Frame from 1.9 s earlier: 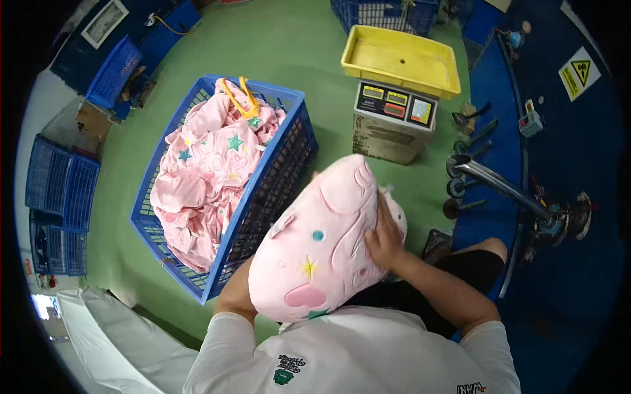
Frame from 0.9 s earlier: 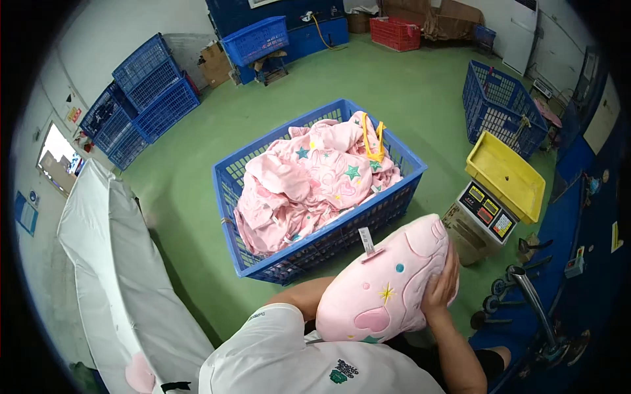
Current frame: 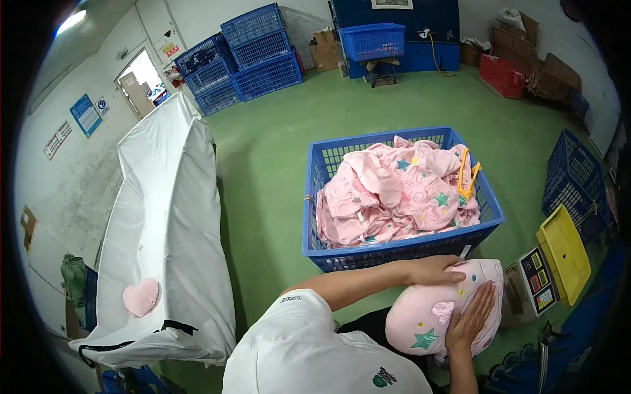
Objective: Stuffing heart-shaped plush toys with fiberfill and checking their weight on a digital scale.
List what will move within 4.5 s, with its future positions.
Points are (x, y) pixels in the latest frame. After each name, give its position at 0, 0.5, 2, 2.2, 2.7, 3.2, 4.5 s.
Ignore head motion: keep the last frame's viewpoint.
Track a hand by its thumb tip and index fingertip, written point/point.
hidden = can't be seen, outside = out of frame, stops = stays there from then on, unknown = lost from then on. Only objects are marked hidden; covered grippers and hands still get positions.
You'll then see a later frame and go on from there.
pink heart-shaped plush pillow: (446, 307) (451, 310) (511, 328) (512, 317) (524, 369) (522, 350) (574, 254)
left hand: (462, 287)/(465, 266) (433, 289)/(446, 253) (507, 291)/(517, 274) (515, 273)/(522, 260) (514, 344)/(540, 318) (491, 322)/(496, 312) (549, 268)/(540, 274)
right hand: (455, 304)/(482, 284) (487, 332)/(500, 325) (504, 383)/(517, 379) (509, 372)/(512, 372) outside outside (553, 363)/(543, 374)

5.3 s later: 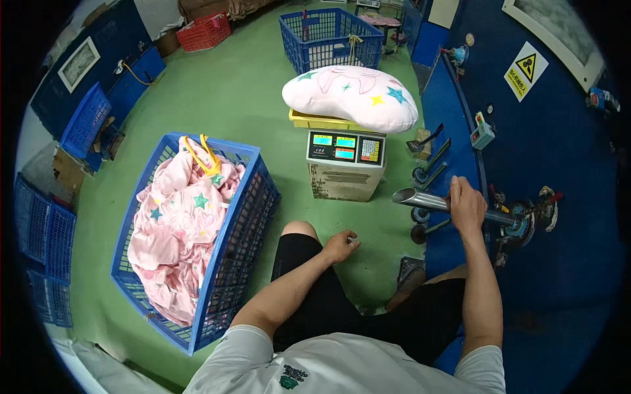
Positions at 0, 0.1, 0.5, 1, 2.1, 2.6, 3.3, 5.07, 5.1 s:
pink heart-shaped plush pillow: (351, 97) (351, 97) (351, 97) (354, 96) (271, 272) (251, 266) (149, 314) stops
pink heart-shaped plush pillow: (153, 247) (153, 247) (153, 247) (153, 247) (153, 247) (153, 247) (153, 247) (331, 196) (334, 198)
left hand: (357, 243)/(352, 239) (357, 243)/(352, 239) (371, 183)/(367, 185) (371, 108)/(370, 112) (267, 298)/(270, 272) (249, 281)/(246, 262) (165, 318)/(156, 323) (303, 187)/(321, 179) (309, 186)/(327, 178)
right hand: (454, 180)/(459, 195) (454, 180)/(458, 195) (454, 181)/(457, 195) (456, 181)/(458, 194) (308, 263)/(309, 230) (323, 235)/(315, 205) (430, 173)/(435, 174) (373, 224)/(368, 216) (367, 229)/(363, 222)

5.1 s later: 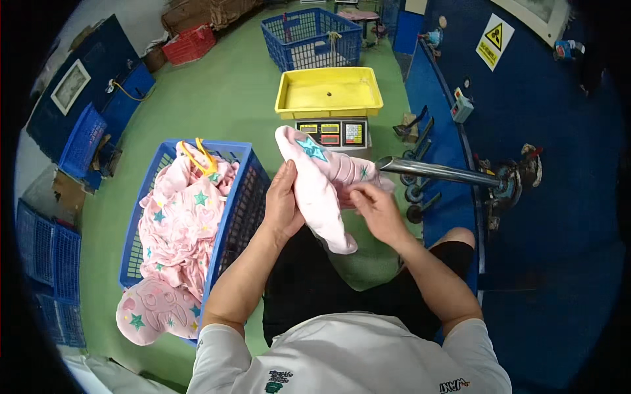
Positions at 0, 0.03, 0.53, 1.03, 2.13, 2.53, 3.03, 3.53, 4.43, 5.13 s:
pink heart-shaped plush pillow: (323, 182) (326, 184) (341, 211) (348, 221) (426, 213) (417, 193) (409, 194) (410, 181) (405, 169) (402, 172)
left hand: (290, 164)/(306, 156) (295, 163)/(311, 156) (328, 186)/(339, 184) (359, 190)/(358, 193) (354, 185)/(349, 170) (375, 201)/(376, 190) (348, 195)/(337, 179) (362, 179)/(359, 169) (358, 170)/(342, 151) (358, 170)/(342, 147)
right hand: (357, 193)/(352, 187) (353, 199)/(349, 193) (341, 224)/(337, 222) (366, 192)/(362, 196) (480, 197)/(472, 193) (415, 172)/(420, 154) (447, 217)/(452, 213) (436, 139)/(444, 137) (467, 147)/(470, 155) (460, 145)/(464, 161)

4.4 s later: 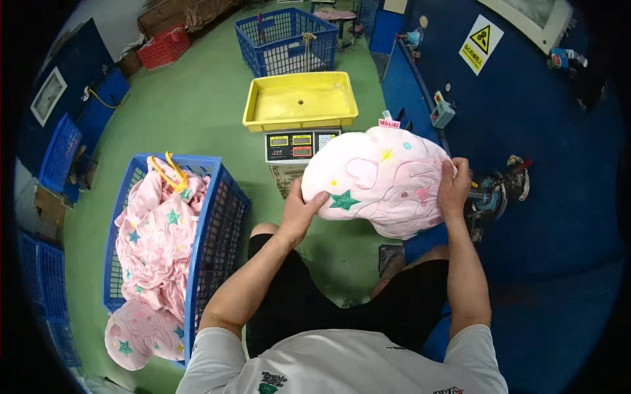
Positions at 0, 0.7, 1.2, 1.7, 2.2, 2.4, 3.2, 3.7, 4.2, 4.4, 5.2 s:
pink heart-shaped plush pillow: (383, 180) (381, 183) (384, 177) (365, 177) (357, 202) (363, 213) (368, 205) (373, 195) (348, 195) (334, 184) (391, 129)
left hand: (332, 187)/(313, 165) (331, 187)/(313, 160) (329, 181)/(311, 148) (315, 193)/(299, 151) (334, 202)/(326, 160) (344, 203)/(334, 165) (360, 199)/(348, 158) (329, 220)/(322, 184) (293, 233)/(293, 219) (282, 225)/(298, 214) (370, 155)/(362, 133)
right hand: (451, 157)/(453, 165) (443, 156)/(447, 172) (444, 159)/(447, 177) (423, 160)/(431, 175) (383, 168)/(395, 170) (368, 176)/(380, 173) (379, 174)/(393, 171) (407, 154)/(416, 167) (381, 145)/(390, 160) (391, 137)/(394, 153) (442, 153)/(443, 159)

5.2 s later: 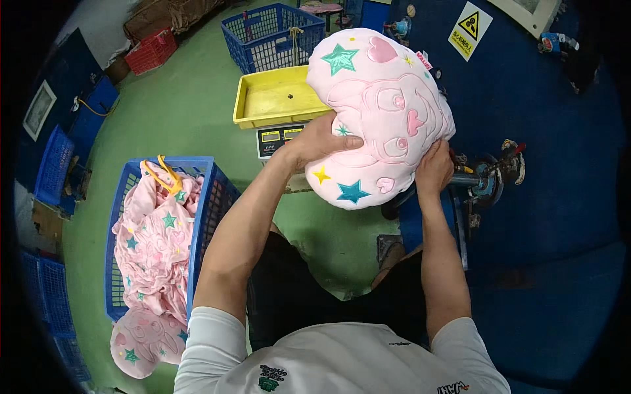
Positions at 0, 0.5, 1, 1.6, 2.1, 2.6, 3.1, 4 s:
pink heart-shaped plush pillow: (380, 118) (334, 154) (358, 137) (313, 171) (343, 133) (268, 149) (284, 97) (289, 86)
left hand: (359, 146)/(351, 125) (331, 203)/(316, 180) (343, 174)/(338, 159) (317, 206)/(314, 195) (330, 169)/(327, 158) (259, 179)/(259, 170) (281, 99)/(284, 104) (311, 154)/(313, 161)
right hand: (433, 140)/(434, 146) (408, 140)/(412, 148) (417, 144)/(420, 154) (370, 165)/(382, 148) (381, 162)/(407, 142) (392, 153)/(396, 148) (392, 147)/(399, 153) (391, 148)/(401, 159)

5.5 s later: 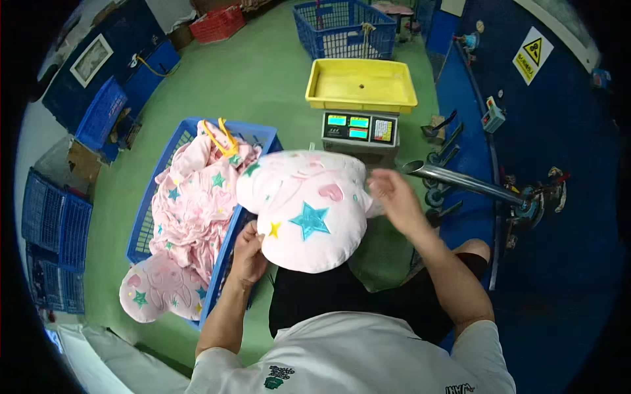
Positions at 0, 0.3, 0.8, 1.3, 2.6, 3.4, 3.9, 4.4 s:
pink heart-shaped plush pillow: (308, 205) (283, 235) (292, 231) (296, 235) (311, 223) (298, 237) (291, 230) (287, 257)
left hand: (270, 231)/(268, 227) (255, 284)/(254, 273) (309, 205)/(295, 179) (311, 208)/(302, 181) (316, 188)/(324, 174) (310, 237)/(298, 203) (320, 232)/(297, 194) (248, 212)/(275, 194)
right hand: (373, 193)/(377, 179) (331, 245)/(341, 237) (351, 243)/(352, 239) (347, 251)/(341, 245) (521, 312)/(519, 282) (329, 265)/(323, 264) (352, 195)/(343, 180) (285, 253)/(270, 232)

